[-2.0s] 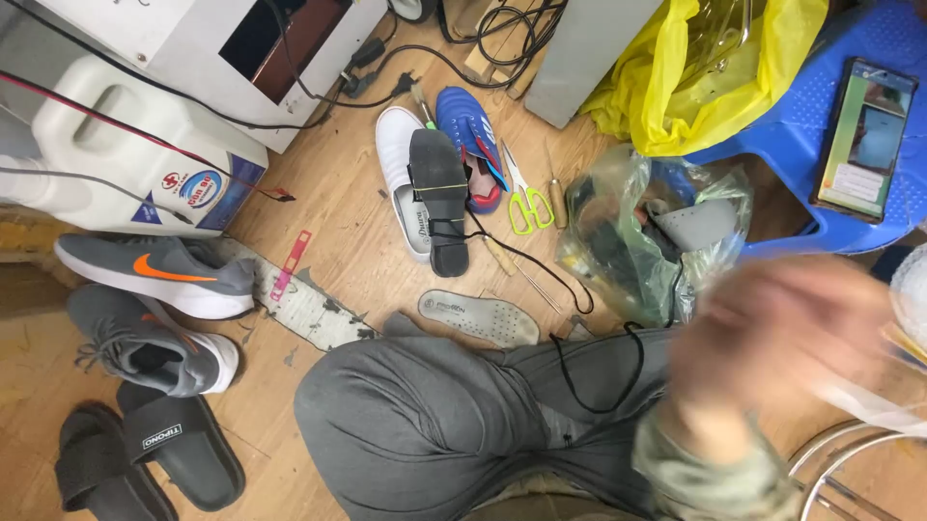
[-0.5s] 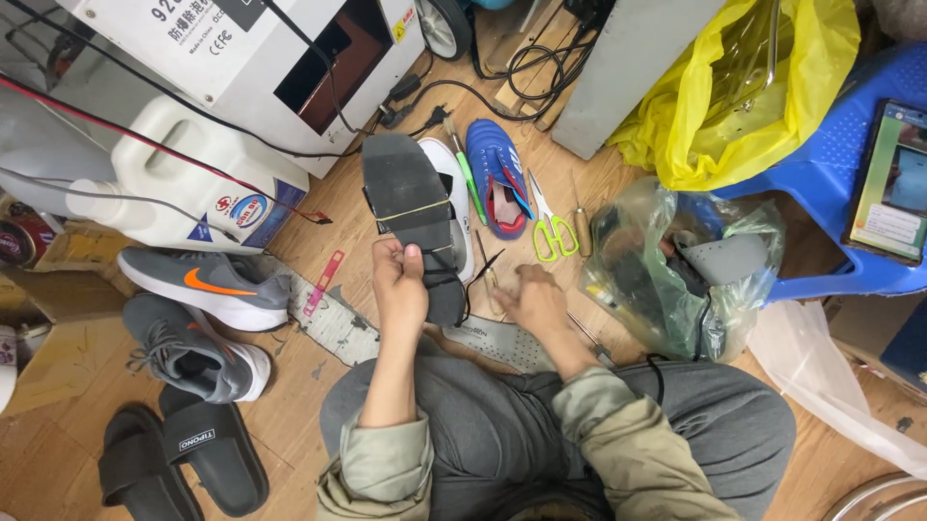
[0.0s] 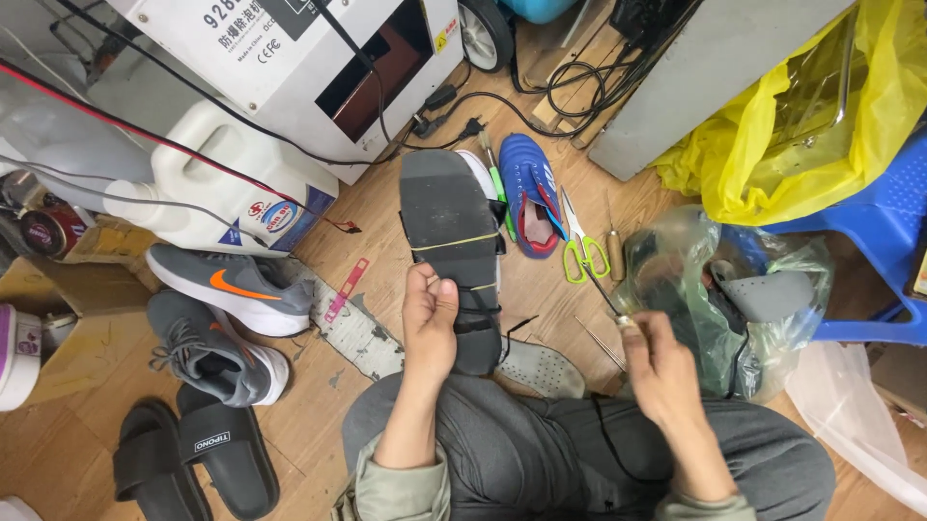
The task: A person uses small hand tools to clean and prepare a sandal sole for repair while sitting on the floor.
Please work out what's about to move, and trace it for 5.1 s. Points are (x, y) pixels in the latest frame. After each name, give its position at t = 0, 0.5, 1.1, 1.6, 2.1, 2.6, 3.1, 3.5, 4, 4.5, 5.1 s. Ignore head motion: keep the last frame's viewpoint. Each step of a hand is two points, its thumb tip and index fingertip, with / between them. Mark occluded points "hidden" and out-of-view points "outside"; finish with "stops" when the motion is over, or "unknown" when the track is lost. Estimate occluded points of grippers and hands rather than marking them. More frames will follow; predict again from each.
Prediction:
black sandal with rubber bands and lace: (455, 260) (497, 260) (516, 266) (535, 265) (536, 272) (488, 252) (480, 256) (528, 251) (587, 221) (584, 222) (582, 230)
wooden-handled awl: (614, 308) (533, 248) (531, 226) (561, 233) (572, 239) (562, 279) (584, 283) stops
metal tweezers: (604, 349) (604, 349) (604, 349) (604, 349) (604, 349) (612, 334) (622, 314) (632, 294) (707, 310) (694, 300) (676, 298)
left hand: (451, 280)/(453, 268) (488, 294)/(489, 276) (501, 302)/(505, 284) (510, 310)/(509, 294) (515, 327)/(526, 285) (493, 295)/(486, 267) (490, 298)/(478, 272) (527, 294)/(512, 267) (575, 287)/(564, 245) (575, 290)/(566, 254) (585, 295)/(566, 253)
right hand: (629, 334)/(631, 323) (625, 294)/(617, 271) (627, 291)/(610, 271) (617, 297)/(605, 277) (618, 295)/(604, 275) (569, 301)/(570, 287) (601, 335)/(604, 335) (631, 318)/(627, 299) (681, 315)/(679, 294) (675, 306)/(669, 288) (671, 299)/(663, 293)

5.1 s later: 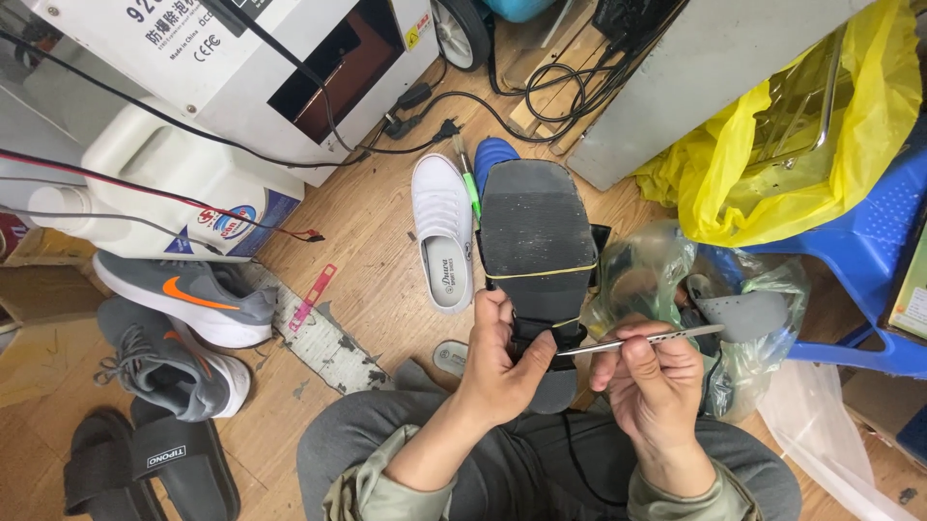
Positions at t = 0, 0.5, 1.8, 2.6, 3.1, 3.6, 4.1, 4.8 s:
black sandal with rubber bands and lace: (536, 282) (534, 282) (539, 291) (550, 294) (518, 290) (529, 317) (533, 337) (530, 339)
metal tweezers: (642, 340) (650, 343) (618, 329) (624, 325) (667, 376) (561, 419) (562, 464) (561, 446)
left hand: (546, 339)/(526, 293) (553, 335)/(520, 291) (528, 354)/(531, 285) (559, 341)/(538, 302) (524, 329)/(516, 282) (537, 358)/(529, 308) (551, 385)/(541, 330) (541, 373)/(532, 323)
right hand: (635, 346)/(626, 338) (646, 351)/(635, 337) (622, 331)/(610, 322) (635, 325)/(618, 315) (638, 370)/(627, 362) (557, 364)/(547, 363) (566, 407)/(556, 406) (574, 403)/(551, 391)

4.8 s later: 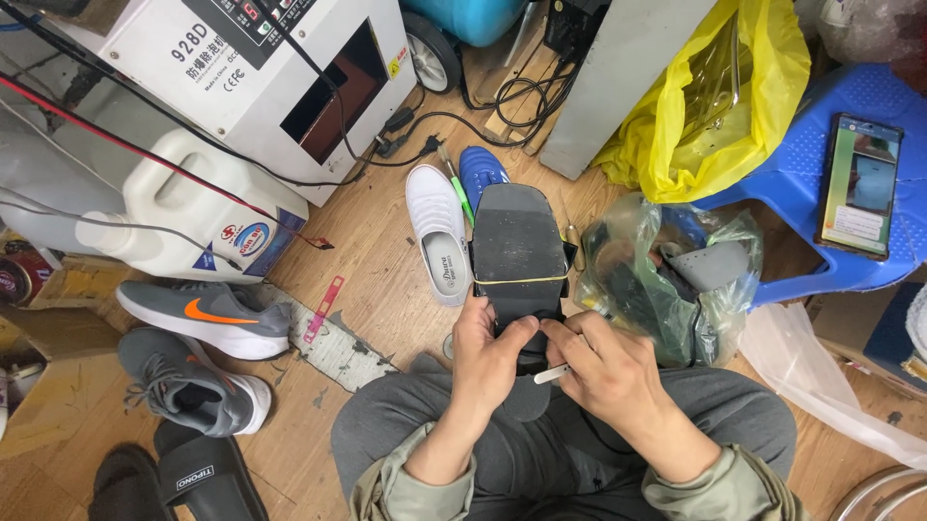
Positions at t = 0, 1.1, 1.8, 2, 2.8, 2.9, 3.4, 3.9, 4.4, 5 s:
metal tweezers: (556, 372) (569, 317) (544, 332) (557, 347) (627, 353) (625, 350) (605, 332) (642, 377) (624, 390) (602, 374)
left hand: (532, 321)/(520, 281) (519, 310)/(509, 294) (533, 307)/(511, 270) (534, 304)/(516, 273) (517, 320)/(514, 288) (517, 321)/(514, 287) (524, 305)/(511, 293) (523, 324)/(524, 298) (525, 330)/(529, 302) (519, 323)/(510, 285)
right hand: (561, 332)/(541, 324) (556, 320)/(545, 329) (560, 319)/(548, 321) (549, 313)/(545, 305) (622, 362)/(596, 352) (617, 359)/(591, 349) (619, 321)/(586, 329) (633, 387)/(609, 374) (606, 405)/(589, 382) (610, 376)/(584, 367)

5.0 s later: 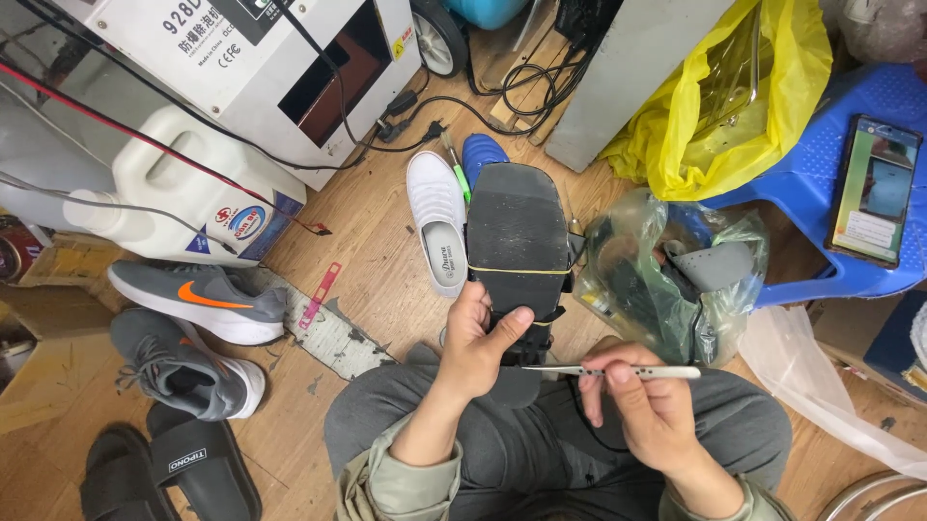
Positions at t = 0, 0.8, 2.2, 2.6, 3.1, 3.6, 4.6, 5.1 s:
black sandal with rubber bands and lace: (517, 282) (528, 294) (526, 292) (527, 293) (510, 282) (515, 285) (482, 267) (483, 272)
metal tweezers: (611, 372) (617, 404) (604, 404) (621, 416) (594, 455) (600, 410) (656, 497) (662, 486)
left hand: (527, 317)/(519, 277) (531, 327)/(535, 290) (527, 328)/(534, 294) (530, 328)/(534, 292) (521, 324)/(518, 276) (519, 322)/(525, 280) (503, 302)/(489, 269) (502, 307)/(493, 266)
right hand: (620, 374)/(592, 364) (605, 408)/(583, 385) (605, 417)/(583, 398) (600, 411)/(595, 399) (606, 469)/(581, 451) (594, 421)/(580, 406) (658, 498)/(633, 503) outside/(683, 517)

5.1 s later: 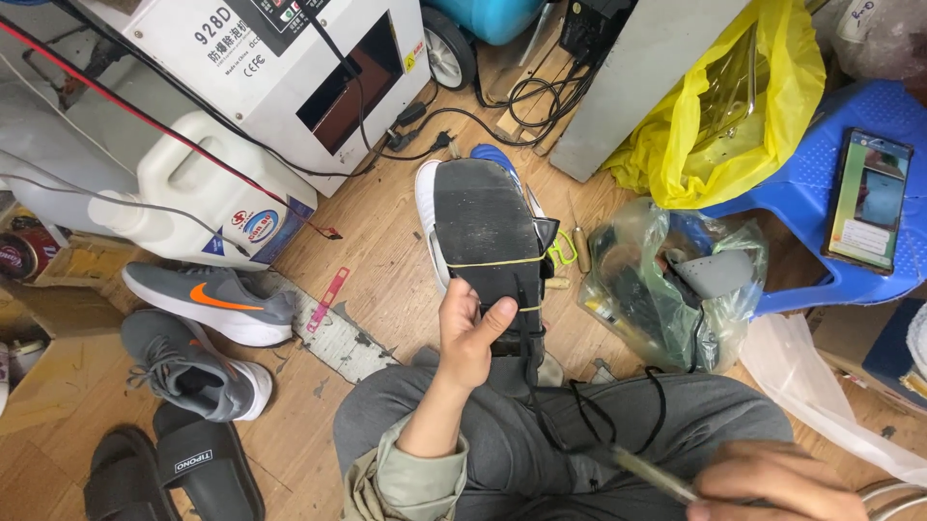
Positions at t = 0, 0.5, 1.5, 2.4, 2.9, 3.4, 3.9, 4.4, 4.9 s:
black sandal with rubber bands and lace: (492, 272) (498, 271) (492, 273) (519, 281) (538, 292) (544, 296) (544, 297) (541, 292) (535, 285)
metal tweezers: (666, 482) (694, 427) (617, 353) (629, 387) (618, 399) (629, 402) (630, 403) (625, 369) (636, 378)
left hand: (511, 306)/(502, 267) (512, 311)/(509, 267) (511, 309)/(505, 268) (511, 324)/(520, 291) (519, 333)/(538, 281) (521, 337)/(545, 285) (521, 338)/(542, 284) (525, 335)/(541, 282) (546, 345)/(542, 289)
right hand: outside/(687, 512) (695, 438)/(670, 429) (639, 340)/(615, 343) (629, 408)/(608, 393) (627, 417)/(600, 402) (641, 422)/(611, 405) (641, 430)/(611, 408) (626, 378)/(614, 371) (645, 389)/(636, 370)

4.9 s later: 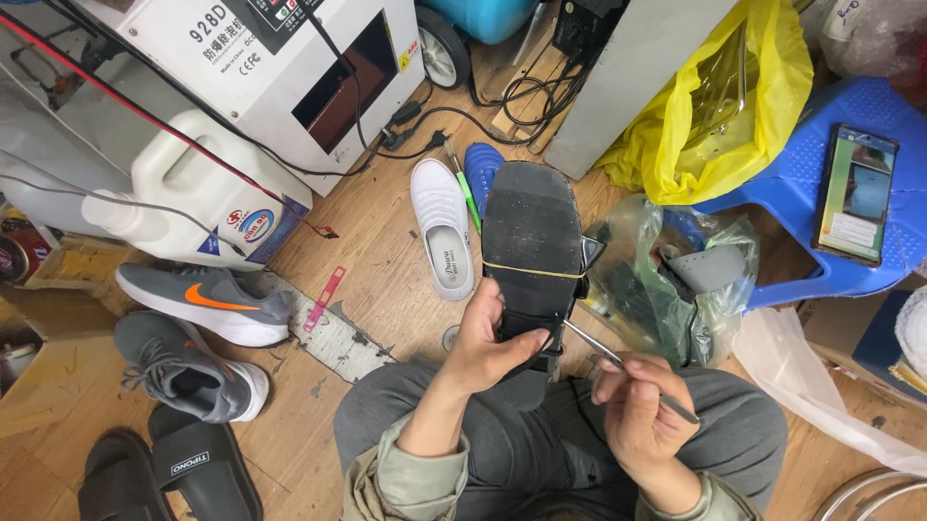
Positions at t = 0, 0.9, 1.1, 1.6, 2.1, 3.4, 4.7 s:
black sandal with rubber bands and lace: (530, 281) (529, 281) (511, 273) (501, 276) (514, 275) (534, 291) (531, 282)
metal tweezers: (632, 372) (573, 334) (613, 328) hidden hidden hidden hidden
left hand: (541, 340)/(537, 285) (536, 314)/(526, 275) (523, 307)/(510, 271) (523, 308)/(511, 283) (531, 310)/(512, 260) (549, 311)/(537, 285) (548, 306)/(527, 258)
right hand: (641, 382)/(632, 364) (541, 344)/(542, 350) (602, 346)/(590, 361) (598, 304)/(592, 294) (543, 309)/(536, 309) (584, 322)/(581, 312) (575, 305)/(566, 302)

